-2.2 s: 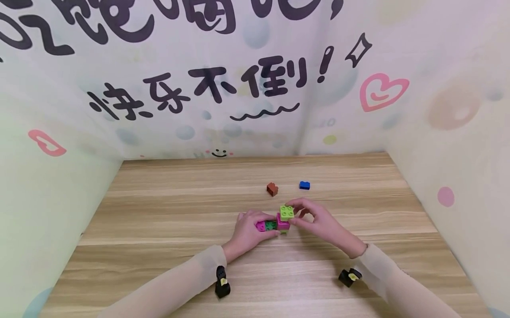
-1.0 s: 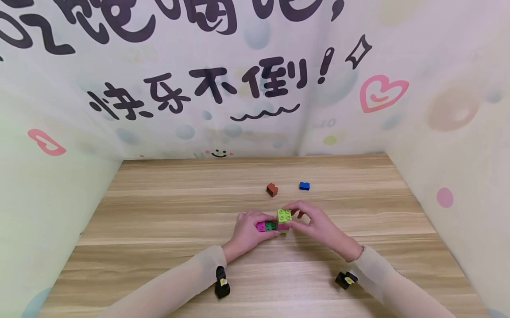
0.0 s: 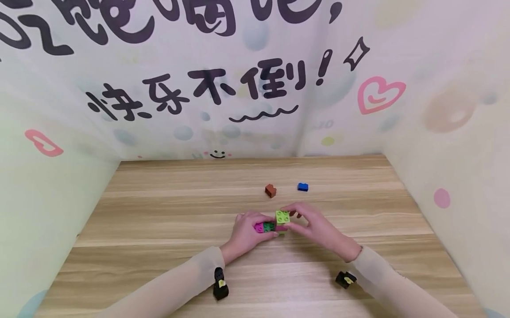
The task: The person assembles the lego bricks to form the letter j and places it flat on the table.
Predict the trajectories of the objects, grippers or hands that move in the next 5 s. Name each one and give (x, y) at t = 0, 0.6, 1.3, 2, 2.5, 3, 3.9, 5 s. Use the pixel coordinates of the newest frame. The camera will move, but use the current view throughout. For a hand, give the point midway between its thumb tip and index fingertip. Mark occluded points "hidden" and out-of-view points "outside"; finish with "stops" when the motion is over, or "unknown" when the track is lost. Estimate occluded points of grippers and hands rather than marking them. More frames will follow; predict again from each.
brown square brick: (270, 190) (270, 190) (271, 190) (277, 192) (287, 195) (296, 198) (291, 205) (284, 212)
right hand: (282, 217) (282, 193) (269, 189) (275, 194) (285, 196) (295, 198) (291, 208) (281, 214)

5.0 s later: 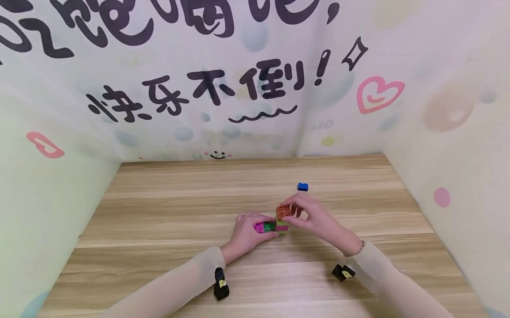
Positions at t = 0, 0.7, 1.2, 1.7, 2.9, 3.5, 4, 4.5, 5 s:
lime green square brick: (281, 222) (281, 222) (281, 222) (281, 222) (283, 220) (281, 208) (279, 204) (277, 208) (278, 210)
brown square brick: (284, 212) (284, 213) (283, 214) (283, 213) (283, 210) (281, 197) (278, 195) (276, 201) (277, 202)
left hand: (276, 227) (276, 227) (276, 227) (276, 227) (266, 229) (265, 227) (263, 228) (263, 233) (264, 234)
right hand: (281, 214) (281, 215) (281, 214) (281, 215) (283, 212) (281, 199) (278, 197) (276, 203) (277, 205)

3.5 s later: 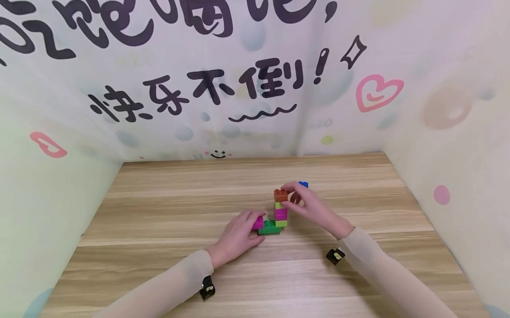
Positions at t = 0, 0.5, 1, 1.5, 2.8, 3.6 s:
small blue brick: (304, 185) (304, 185) (304, 185) (304, 185) (299, 185) (279, 191)
left hand: (265, 225) (263, 227) (263, 231) (264, 232) (240, 223) (240, 224)
right hand: (281, 197) (278, 196) (276, 201) (277, 203) (297, 186) (280, 189)

